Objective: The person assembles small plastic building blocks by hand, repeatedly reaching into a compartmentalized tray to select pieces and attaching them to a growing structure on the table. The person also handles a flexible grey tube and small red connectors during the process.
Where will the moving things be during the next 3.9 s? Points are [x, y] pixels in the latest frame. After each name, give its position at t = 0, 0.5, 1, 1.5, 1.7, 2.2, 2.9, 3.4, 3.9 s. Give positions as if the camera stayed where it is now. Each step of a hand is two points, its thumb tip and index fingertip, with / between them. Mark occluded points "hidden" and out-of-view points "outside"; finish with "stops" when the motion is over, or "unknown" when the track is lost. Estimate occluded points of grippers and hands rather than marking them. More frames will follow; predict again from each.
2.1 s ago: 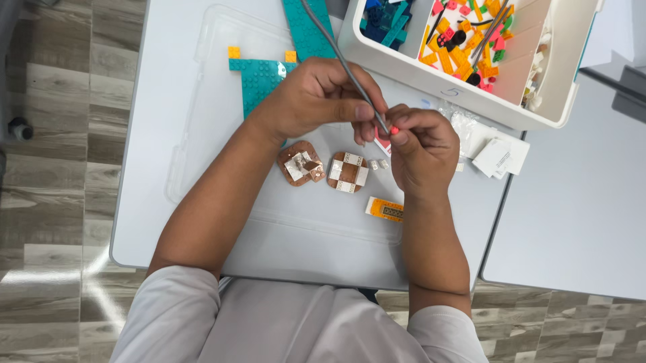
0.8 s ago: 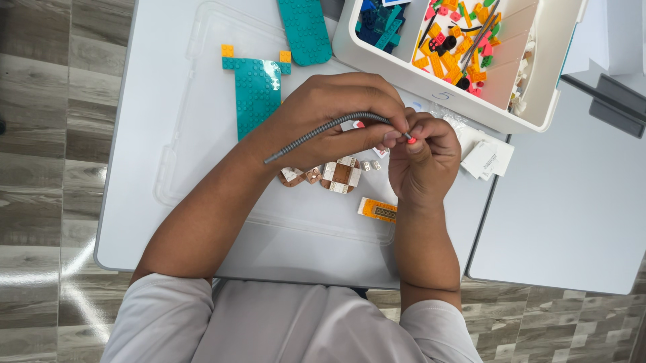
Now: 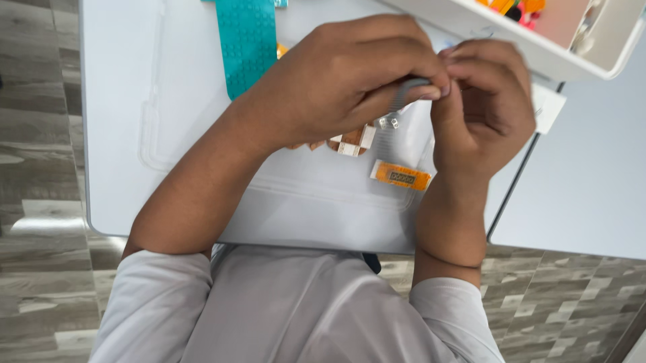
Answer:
flexible grey ribbed tube: [401, 99] [499, 107] [471, 156] [420, 144] [413, 144] [382, 151] [404, 101] [405, 124] [359, 200]
small red connector: hidden hidden hidden [375, 134] [370, 135] [373, 134] [377, 132] [373, 139] [372, 147]
left hand: [423, 104]/[426, 89] [432, 160]/[438, 135] [413, 248]/[415, 225] [355, 188]/[360, 178] [356, 186]/[362, 165] [351, 181]/[362, 161] [352, 182]/[363, 164] [358, 187]/[368, 164] [353, 192]/[354, 176]
right hand: [433, 77]/[448, 68] [407, 146]/[417, 140] [396, 138]/[394, 132] [380, 141]/[381, 137] [375, 141]/[378, 138] [370, 142]/[376, 140] [372, 140]/[376, 135] [384, 142]/[389, 140] [375, 160]/[380, 150]

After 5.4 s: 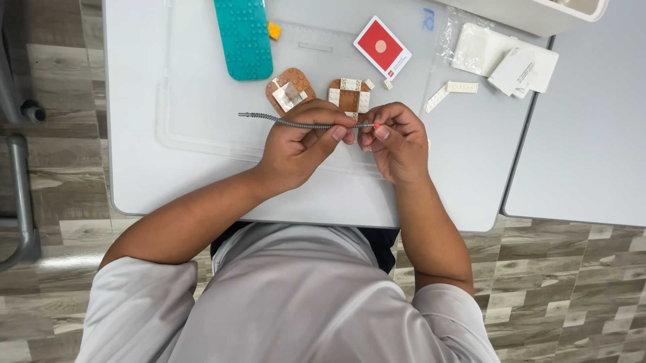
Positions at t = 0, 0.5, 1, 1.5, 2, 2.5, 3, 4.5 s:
flexible grey ribbed tube: [306, 125] [306, 131] [303, 138] [297, 140] [302, 155] [295, 140] [299, 142] [343, 161]
small red connector: [376, 126] [376, 124] [368, 127] [365, 129] [364, 130] [367, 134] [367, 144] hidden
left hand: [342, 135]/[353, 123] [343, 139]/[352, 127] [351, 140]/[356, 123] [347, 141]/[351, 126] [348, 146]/[349, 132] [343, 141]/[346, 128] [345, 148]/[352, 138] [341, 149]/[351, 142]
right hand: [380, 126]/[380, 123] [381, 125]/[381, 122] [370, 132]/[374, 125] [366, 134]/[371, 129] [366, 135]/[368, 129] [371, 133]/[369, 129] [370, 142]/[366, 140] [359, 145]/[358, 141]

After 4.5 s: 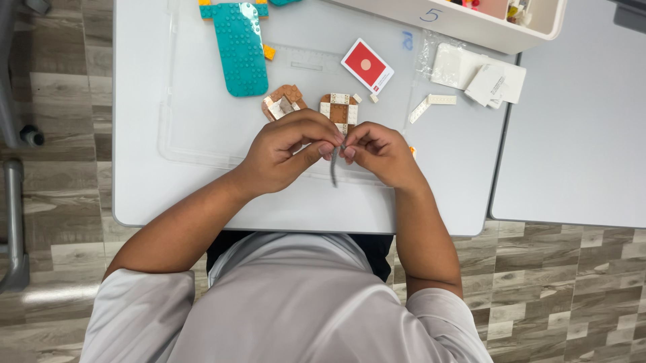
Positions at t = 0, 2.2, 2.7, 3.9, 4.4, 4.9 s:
flexible grey ribbed tube: [334, 163] [330, 160] [343, 106] [334, 157] [339, 152] [315, 151]
small red connector: hidden [331, 191] hidden [320, 192] [364, 176] [323, 169]
small brown brick: hidden hidden [396, 68] outside hidden hidden
left hand: [330, 150]/[339, 142] [331, 138]/[344, 130] [338, 117]/[347, 103] [331, 131]/[332, 125] [333, 137]/[326, 131] [324, 127]/[322, 122]
right hand: [350, 150]/[348, 147] outside [404, 71]/[397, 53] outside unknown

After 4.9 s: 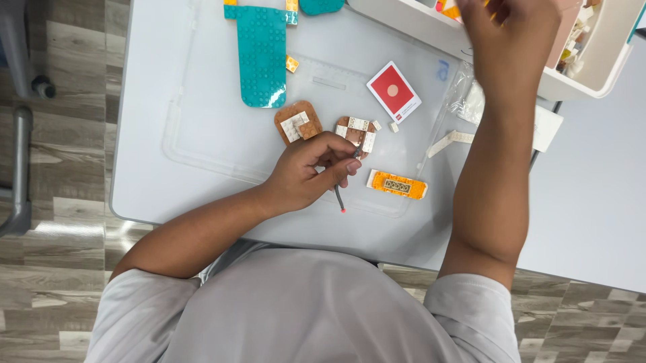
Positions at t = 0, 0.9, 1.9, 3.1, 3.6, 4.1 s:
flexible grey ribbed tube: [337, 190] [318, 182] [318, 189] [357, 172] [355, 165] [369, 145]
small red connector: [343, 211] [283, 222] [282, 232] [359, 192] [354, 187] hidden
small red connector: hidden [360, 149] [364, 162] [371, 157] [368, 153] [376, 137]
left hand: [353, 167]/[351, 160] [348, 167]/[345, 167] [352, 173]/[355, 168] [358, 163]/[369, 165] [355, 161]/[366, 162] [358, 149]/[377, 140]
right hand: [449, 30]/[455, 32] [362, 154]/[364, 146] [363, 164]/[363, 154] unknown

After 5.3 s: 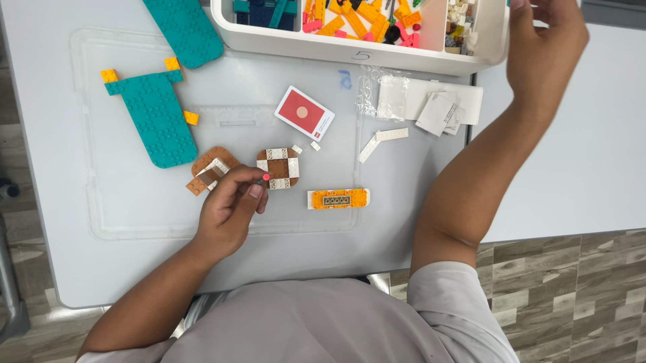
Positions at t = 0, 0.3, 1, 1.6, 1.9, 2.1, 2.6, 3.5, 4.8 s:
flexible grey ribbed tube: [257, 184] [243, 180] [236, 207] [239, 211] [275, 234] [273, 240] [262, 235] [274, 220] [257, 237]
small red connector: hidden hidden [196, 239] [197, 241] [204, 239] [209, 237] [223, 234] hidden [210, 255]
small red connector: [266, 176] [252, 170] [275, 184] [276, 191] [286, 233] [284, 235] [302, 245] [280, 212] [302, 229]
brown plate with square of white bricks: [278, 168] [278, 168] [278, 168] [278, 168] [278, 168] [278, 168] [278, 168] [278, 168] [271, 194]
orange plate assembly: [338, 199] [338, 199] [338, 199] [343, 192] [316, 199] [308, 203] [311, 207] [296, 195] [365, 152]
left hand: [259, 190]/[268, 179] [266, 185]/[263, 169] [273, 185]/[256, 173] [282, 187]/[264, 170] [306, 233]/[306, 196] [305, 238]/[307, 200] [313, 237]/[309, 198] [290, 217]/[294, 182] [301, 230]/[304, 206]
right hand: [524, 0]/outside [355, 147]/[358, 119] [331, 185]/[329, 158] [335, 216]/[336, 192] [310, 225]/[311, 197] [301, 226]/[307, 200] [302, 225]/[312, 196] [291, 209]/[293, 185] [384, 136]/[346, 124]

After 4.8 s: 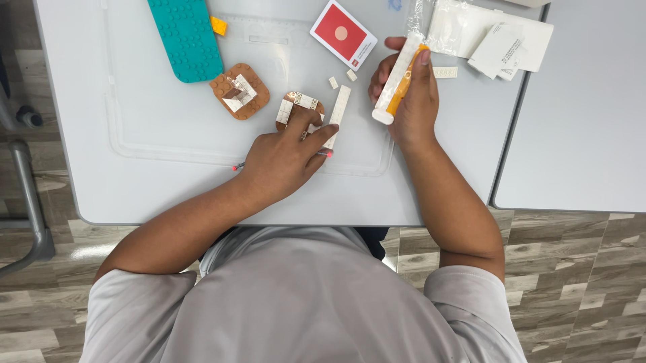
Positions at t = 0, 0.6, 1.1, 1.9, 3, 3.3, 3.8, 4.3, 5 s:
flexible grey ribbed tube: [283, 157] [297, 138] [302, 145] [282, 161] [322, 121] [323, 133] [310, 121] [318, 140] [355, 170]
small red connector: [234, 168] hidden hidden [237, 148] hidden hidden hidden hidden hidden
small red connector: [329, 153] [311, 137] [318, 147] [325, 187] [333, 109] [331, 125] [318, 114] [326, 134] [362, 170]
orange plate assembly: [403, 79] [335, 121] [341, 112] [328, 52] stops
long white plate: [397, 74] [323, 123] [331, 122] [344, 139] [375, 78] [375, 51] [365, 32] stops
small orange plate with white tip: hidden hidden hidden [384, 99] [372, 85] stops
left hand: [327, 156]/[334, 128] [330, 139]/[321, 116] [332, 136]/[323, 117] [326, 165]/[327, 158] [316, 130]/[334, 119] [319, 137]/[326, 149] [306, 121]/[314, 141] [317, 140]/[324, 152] [354, 174]/[357, 179]
right hand: [430, 51]/[386, 43] [337, 118]/[334, 115] [343, 106]/[345, 116] [359, 81]/[371, 63] [380, 83]/[384, 76] [384, 69]/[388, 57] [378, 83]/[377, 77] outside outside

